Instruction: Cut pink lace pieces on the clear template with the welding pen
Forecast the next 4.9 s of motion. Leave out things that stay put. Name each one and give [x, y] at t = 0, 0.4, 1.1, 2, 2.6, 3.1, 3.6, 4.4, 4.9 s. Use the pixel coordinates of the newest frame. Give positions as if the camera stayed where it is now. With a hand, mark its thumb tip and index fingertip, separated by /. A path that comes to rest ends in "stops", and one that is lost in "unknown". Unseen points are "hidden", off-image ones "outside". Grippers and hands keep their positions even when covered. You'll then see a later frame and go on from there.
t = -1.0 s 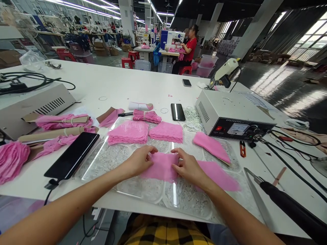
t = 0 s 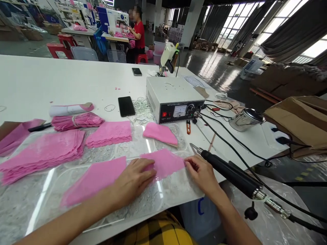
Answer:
black welding pen: [232, 176] [232, 176] [232, 176] [232, 176] [232, 176] [232, 176] [240, 169] [253, 175] [254, 174]
left hand: [152, 176]/[157, 176] [147, 185]/[156, 182] [141, 188]/[153, 184] [154, 179]/[163, 176] [172, 175]/[181, 166] [172, 176]/[181, 166] [175, 179]/[182, 167] [177, 180]/[181, 168] [177, 180]/[181, 169]
right hand: [187, 162]/[184, 164] [183, 162]/[184, 166] [184, 163]/[186, 168] [188, 161]/[186, 163] [193, 169]/[186, 166] unknown

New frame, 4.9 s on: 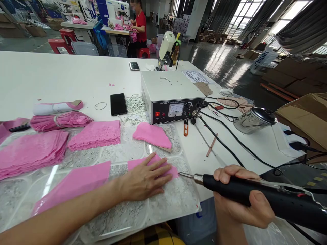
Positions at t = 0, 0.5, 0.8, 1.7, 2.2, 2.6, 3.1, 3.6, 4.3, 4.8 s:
black welding pen: [258, 195] [256, 193] [255, 194] [257, 197] [241, 202] [189, 219] [157, 226] [148, 229] [145, 235] outside
left hand: [165, 192]/[172, 177] [165, 191]/[172, 177] [165, 192]/[172, 177] [165, 194]/[173, 178] [130, 179]/[148, 174] [112, 194]/[134, 186] [119, 196]/[135, 191] [119, 197]/[135, 192] [119, 196]/[136, 190] [76, 211]/[96, 195]
right hand: [250, 189]/[238, 178] [246, 187]/[234, 177] [242, 186]/[233, 177] [247, 190]/[236, 175] [246, 199]/[233, 182] [208, 208]/[197, 189] [183, 211]/[174, 194] [177, 213]/[168, 196] [175, 211]/[168, 197] [155, 222]/[147, 201]

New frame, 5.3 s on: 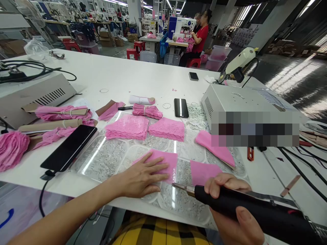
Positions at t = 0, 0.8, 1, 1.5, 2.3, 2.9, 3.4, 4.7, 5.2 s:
black welding pen: [248, 208] [253, 209] [254, 208] [253, 207] [259, 200] [221, 172] [230, 168] hidden hidden
pink lace piece: [159, 164] [159, 164] [159, 164] [159, 164] [159, 164] [159, 164] [159, 164] [183, 164] [187, 186]
left hand: [159, 190]/[169, 177] [163, 193]/[173, 180] [163, 193]/[174, 180] [163, 194]/[174, 180] [149, 180]/[161, 166] [125, 168]/[144, 168] [141, 161]/[145, 162] [188, 165]/[182, 168] [185, 199]/[182, 202]
right hand: [241, 207]/[228, 188] [248, 206]/[234, 187] [249, 206]/[235, 187] [244, 203]/[232, 185] [257, 195]/[243, 176] [209, 167]/[202, 157] [213, 161]/[207, 152] unknown

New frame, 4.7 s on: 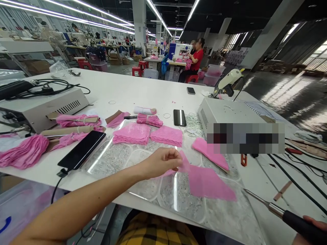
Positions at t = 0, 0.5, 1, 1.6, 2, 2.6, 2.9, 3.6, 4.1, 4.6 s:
pink lace piece: [180, 163] [181, 185] [183, 189] [202, 199] [220, 209] [189, 166] [183, 121] [180, 120] stops
left hand: [182, 161]/[178, 165] [181, 194]/[179, 196] [180, 201]/[179, 208] [166, 192]/[175, 175] [164, 191]/[176, 175] [192, 166]/[187, 170] [191, 119]/[189, 118] [200, 147]/[199, 143] [200, 146]/[199, 142] [203, 142]/[201, 139]

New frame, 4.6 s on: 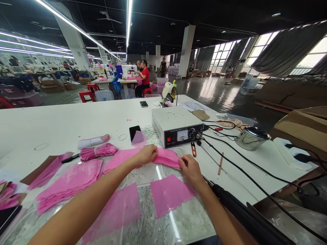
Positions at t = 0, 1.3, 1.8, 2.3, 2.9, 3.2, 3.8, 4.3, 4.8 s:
pink lace piece: hidden hidden [139, 147] [140, 147] [131, 152] [126, 157] [112, 196] [113, 209] [115, 216]
left hand: [161, 155]/[159, 152] [133, 134]/[133, 131] [134, 141]/[133, 138] [135, 141]/[134, 138] [136, 138]/[135, 136] [123, 142]/[124, 143] [103, 191]/[100, 197] [98, 215]/[98, 223] [102, 231]/[95, 242]
right hand: [181, 159]/[179, 162] [143, 137]/[145, 137] [142, 140]/[144, 137] [143, 141]/[144, 139] [135, 136]/[132, 136] [132, 154]/[134, 151] [119, 195]/[124, 178] [122, 197]/[122, 179] [129, 199]/[124, 181]

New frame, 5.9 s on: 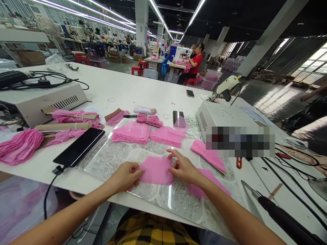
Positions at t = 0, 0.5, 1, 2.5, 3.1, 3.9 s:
left hand: [145, 172]/[139, 178] [143, 172]/[137, 178] [142, 173]/[138, 178] [138, 171]/[132, 177] [143, 173]/[148, 166] [143, 177]/[151, 169]
right hand: [171, 169]/[166, 151] [174, 160]/[172, 161] [174, 158]/[173, 160] [176, 183]/[171, 186] [176, 160]/[173, 160] [174, 158]/[171, 159]

